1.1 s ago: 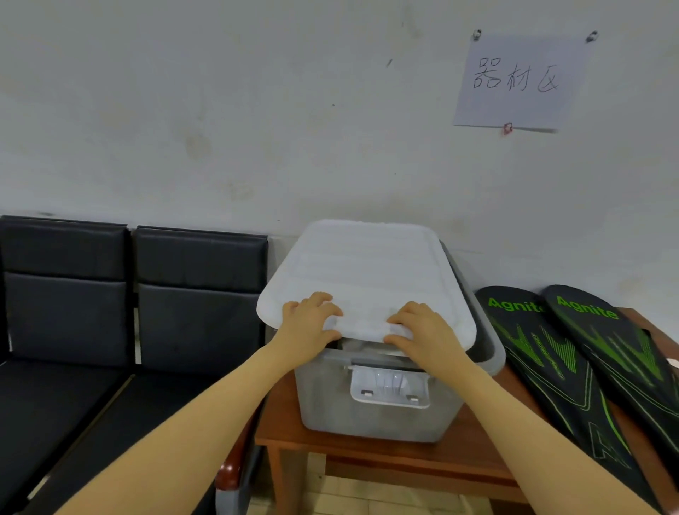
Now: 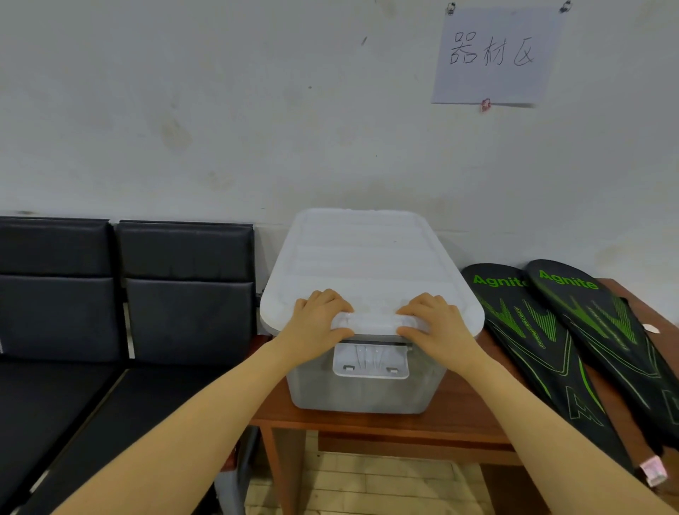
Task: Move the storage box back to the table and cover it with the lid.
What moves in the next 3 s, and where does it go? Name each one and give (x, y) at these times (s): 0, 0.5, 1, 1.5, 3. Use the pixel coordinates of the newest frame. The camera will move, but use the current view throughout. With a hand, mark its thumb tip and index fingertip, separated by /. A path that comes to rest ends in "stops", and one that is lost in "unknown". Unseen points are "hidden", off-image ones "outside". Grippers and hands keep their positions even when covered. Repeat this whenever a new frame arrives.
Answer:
left hand: (351, 325)/(352, 307) (353, 388)/(344, 326) (358, 338)/(346, 316) (346, 271)/(341, 258) (358, 211)/(355, 209)
right hand: (398, 325)/(394, 311) (379, 362)/(393, 326) (381, 342)/(396, 306) (385, 272)/(386, 268) (373, 212)/(374, 202)

